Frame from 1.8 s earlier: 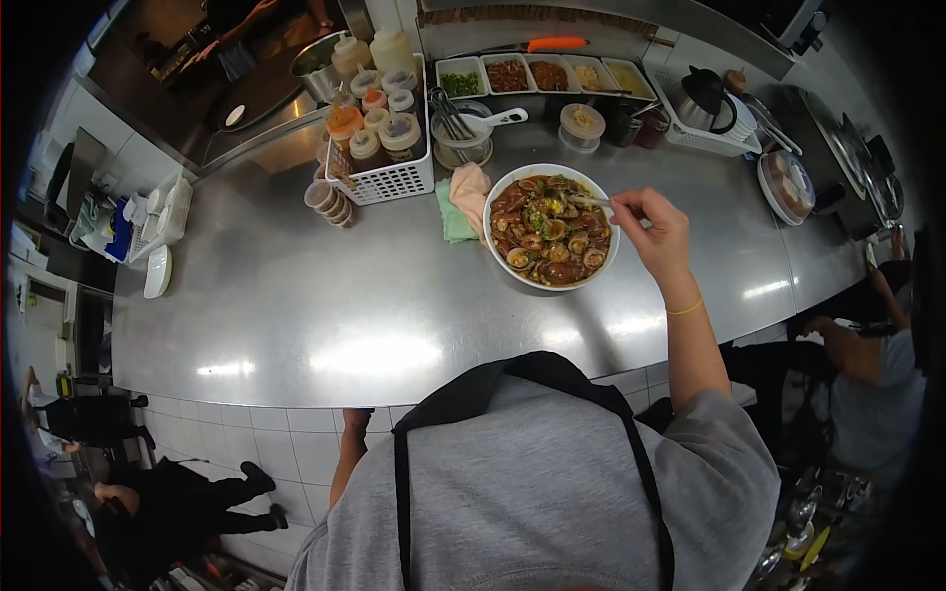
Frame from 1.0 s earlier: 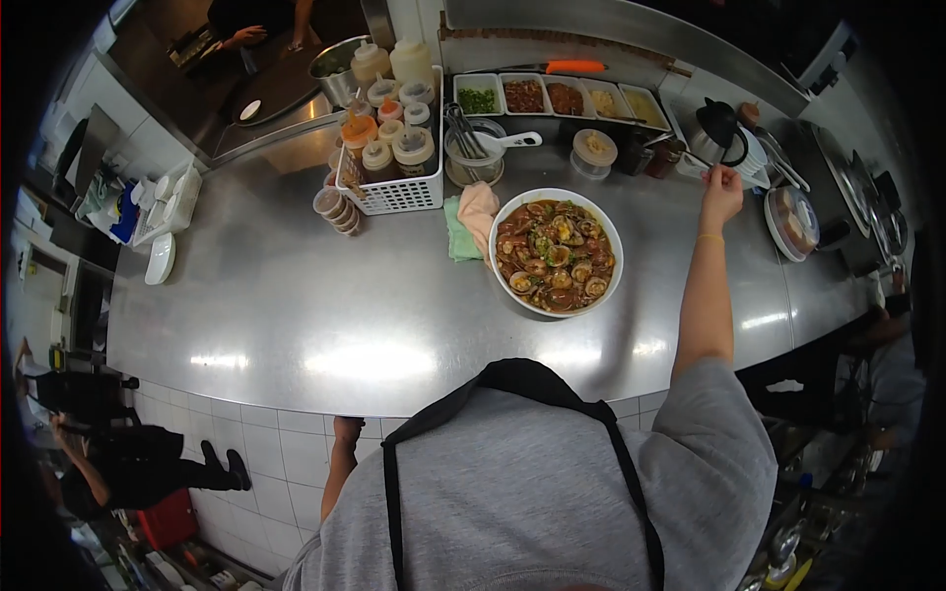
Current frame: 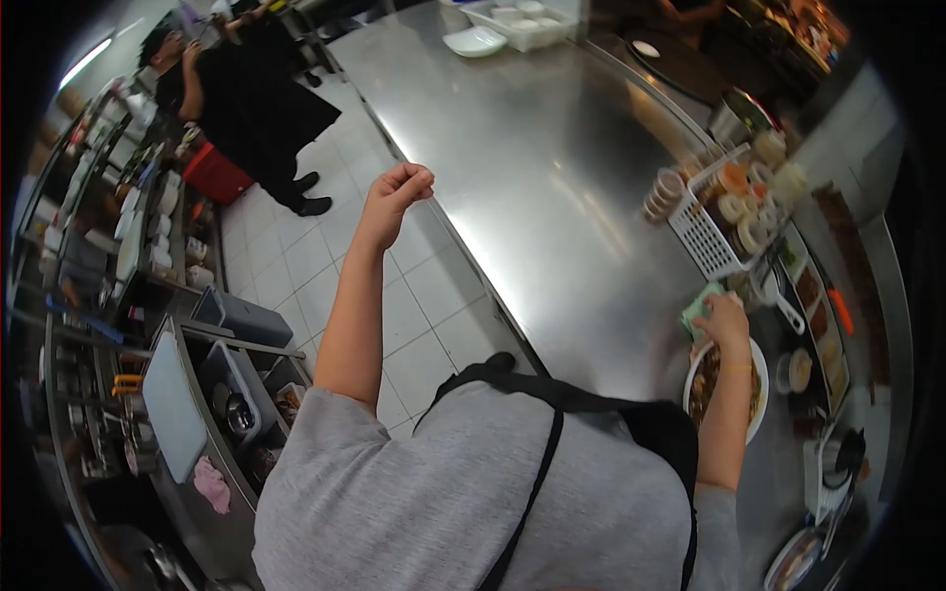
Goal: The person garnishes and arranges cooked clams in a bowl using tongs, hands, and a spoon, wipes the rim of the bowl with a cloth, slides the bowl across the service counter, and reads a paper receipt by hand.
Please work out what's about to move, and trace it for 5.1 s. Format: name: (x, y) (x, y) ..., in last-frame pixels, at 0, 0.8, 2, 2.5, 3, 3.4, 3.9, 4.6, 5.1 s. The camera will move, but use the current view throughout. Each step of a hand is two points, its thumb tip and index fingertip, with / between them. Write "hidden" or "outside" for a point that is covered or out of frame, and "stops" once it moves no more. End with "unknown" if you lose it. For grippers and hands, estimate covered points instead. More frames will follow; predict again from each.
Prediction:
pink cloth: (685, 317) (603, 317) (761, 449) (754, 331) (724, 319) (749, 330) (770, 388) (760, 426) (747, 449)
green cloth: (699, 307) (587, 273) (602, 279) stops
left hand: (422, 171)/(426, 175) (184, 148)/(187, 145) (202, 116)/(202, 118) (176, 112)/(176, 113) (172, 120)/(173, 120) (170, 112)/(171, 110) (175, 104)/(174, 104) (223, 156)/(225, 158) (296, 167)/(301, 165)
right hand: (700, 322)/(710, 304) (593, 269)/(602, 266) (771, 437)/(775, 436) (763, 337)/(759, 334) (740, 340)/(742, 333) (756, 355)/(762, 347) (763, 406)/(769, 403) (759, 429)/(761, 422) (753, 441)/(753, 438)

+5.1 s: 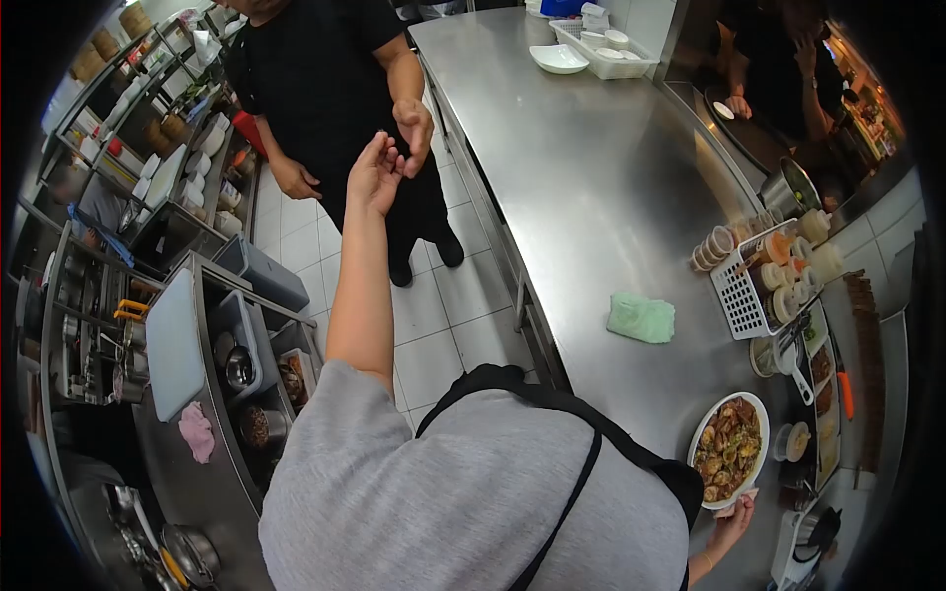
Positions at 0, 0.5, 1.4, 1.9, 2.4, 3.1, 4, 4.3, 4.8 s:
pink cloth: (735, 505) (733, 506) (741, 507) (758, 486) (766, 386) (761, 384) (762, 485) (725, 516) (707, 530)
left hand: (376, 136)/(381, 136) (390, 131)/(392, 135) (465, 353)/(465, 356) (717, 391)/(706, 393) (734, 397)/(723, 396) (737, 397)/(725, 393) (735, 396)/(724, 397) (733, 399)/(721, 400) (670, 438)/(663, 436)
right hand: (742, 499)/(743, 496) (742, 502)/(743, 497) (744, 520)/(748, 515) (778, 459)/(779, 455) (762, 401)/(761, 397) (759, 405)/(762, 397) (739, 493)/(744, 497) (721, 505)/(719, 511) (723, 546)/(723, 546)

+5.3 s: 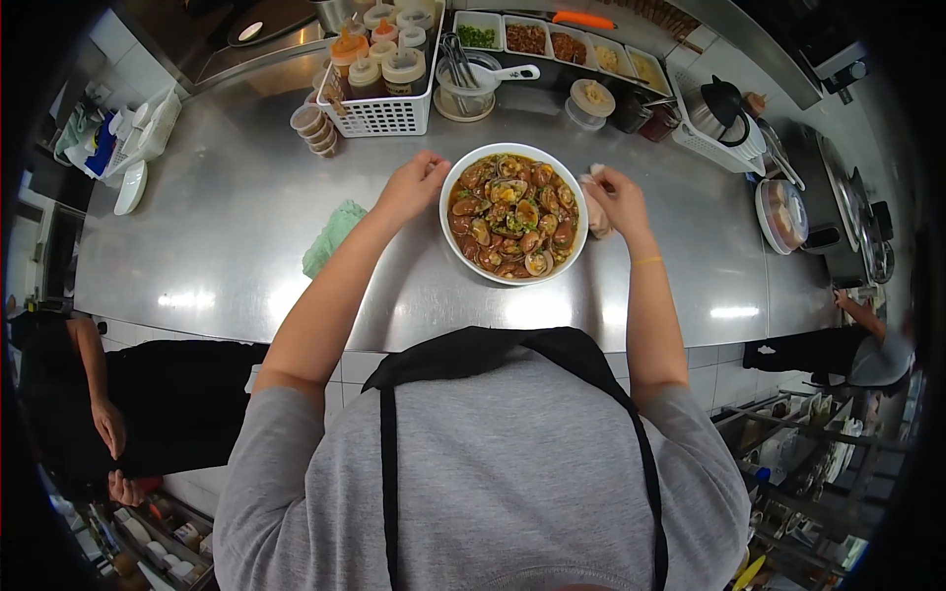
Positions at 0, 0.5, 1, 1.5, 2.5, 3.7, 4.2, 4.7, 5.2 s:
white bowl of clams: (513, 214) (513, 214) (513, 213) (513, 214) (491, 199) (375, 278) (182, 289) (153, 197) (161, 124)
pink cloth: (596, 207) (560, 155) (584, 283) (584, 276) (622, 258) (503, 305) (410, 264) (319, 231) (316, 230)
green cloth: (331, 236) (331, 236) (331, 236) (331, 236) (345, 232) hidden (356, 240) (356, 240) (353, 221)
left hand: (445, 164)/(440, 166) (463, 159)/(461, 162) (461, 159)/(461, 165) (462, 158)/(459, 165) (346, 250)/(335, 234) (359, 325)/(353, 302) (208, 321)/(213, 312) (188, 220)/(196, 216) (244, 228)/(258, 206)
right hand: (589, 185)/(597, 184) (571, 175)/(565, 169) (588, 258)/(578, 250) (585, 257)/(580, 248) (626, 269)/(631, 258) (535, 305)/(525, 307) (440, 254)/(430, 252) (333, 253)/(328, 240) (324, 263)/(319, 238)

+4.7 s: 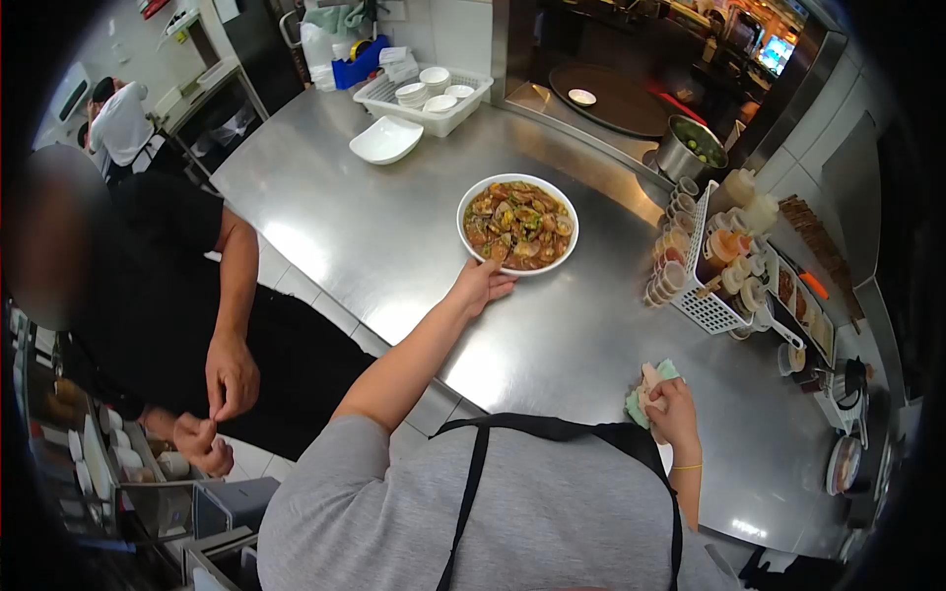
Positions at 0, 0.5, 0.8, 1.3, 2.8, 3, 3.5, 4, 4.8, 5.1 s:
white bowl of clams: (517, 225) (639, 100) stops
pink cloth: (650, 386) (654, 387) (627, 390) (616, 351) (629, 341) (628, 341) (630, 344) (627, 344) (627, 338) (627, 335)
green cloth: (645, 399) (660, 384) (610, 406) (606, 376) (595, 346) (595, 346) (596, 346) (595, 346) (593, 343) (596, 331)
white square dish: (386, 140) (386, 140) (386, 140) (386, 140) (484, 188) (493, 193) (562, 162) stops
left hand: (500, 261)/(497, 257) (586, 336)/(594, 316) (608, 399)/(611, 370) (499, 271)/(492, 242) (455, 208)/(453, 205) (457, 200)/(458, 200) (496, 206)/(489, 192) (405, 255)/(407, 238) outside outside
right hand: (653, 410)/(658, 400) (647, 416)/(656, 396) (642, 408)/(637, 394) (632, 375)/(625, 364) (603, 339)/(615, 339) (605, 338)/(617, 340) (605, 339)/(616, 340) (604, 339)/(616, 340) (605, 335)/(618, 335) (606, 326)/(617, 329)

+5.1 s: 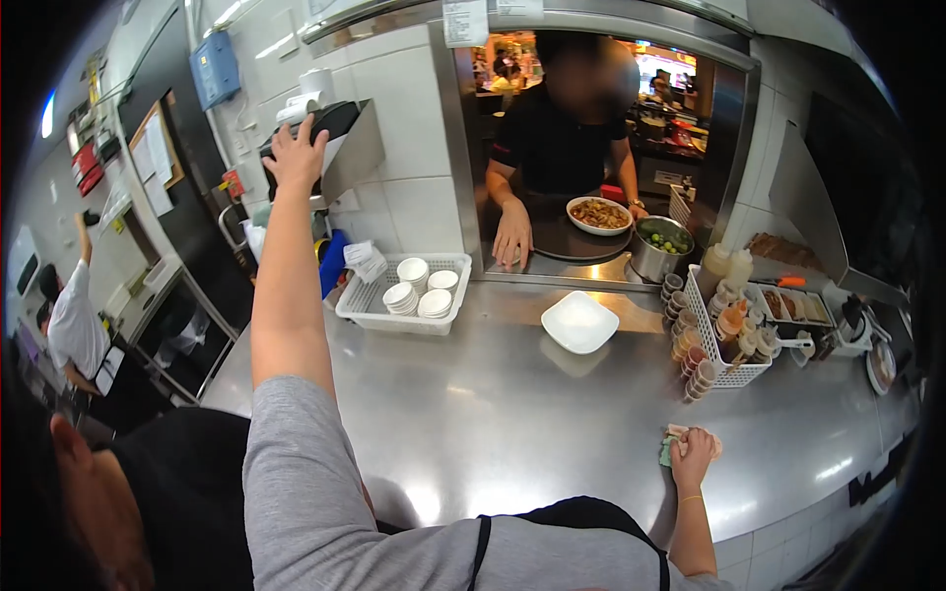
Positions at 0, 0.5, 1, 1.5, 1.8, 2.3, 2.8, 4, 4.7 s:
paper receipt: (299, 108) (310, 101) (289, 112) (489, 220) (588, 445) (558, 489) (545, 483) (561, 388) (554, 371)
left hand: (324, 133)/(308, 116) (301, 111)/(289, 114) (277, 121)/(276, 125) (462, 255)/(458, 252) (558, 442)/(562, 432) (558, 488)/(541, 463) (552, 495)/(543, 458) (543, 394)/(535, 349) (525, 377)/(523, 328)
right hand: (676, 443)/(686, 441) (676, 443)/(685, 441) (677, 444)/(687, 443) (581, 479)/(592, 459) (563, 470)/(564, 458) (559, 491)/(551, 483) (533, 523)/(529, 516) (582, 394)/(597, 361) (580, 370)/(599, 351)

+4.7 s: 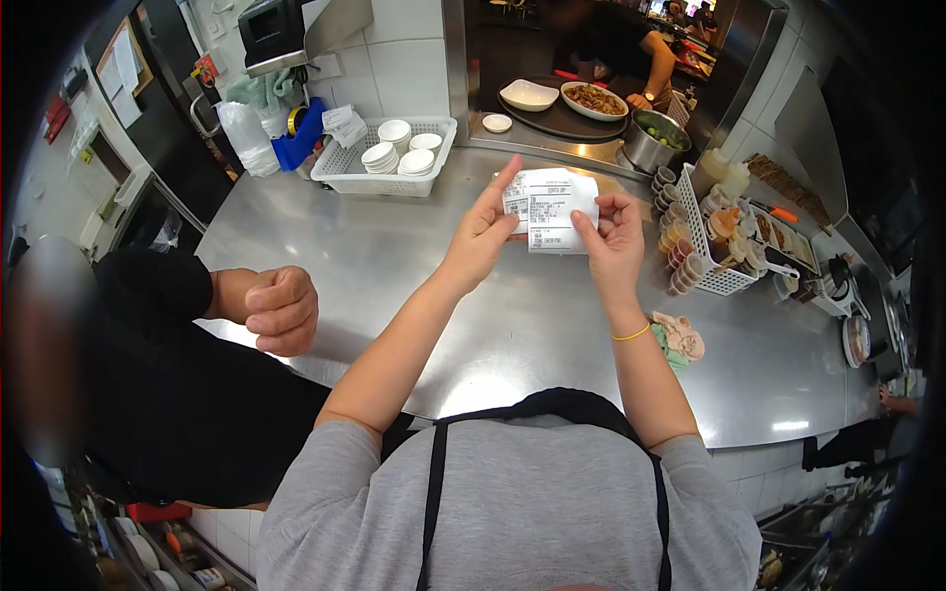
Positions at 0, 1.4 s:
paper receipt: (551, 210) (494, 239)
left hand: (518, 215)/(519, 163) (499, 244)/(498, 243)
right hand: (578, 215)/(599, 199) outside

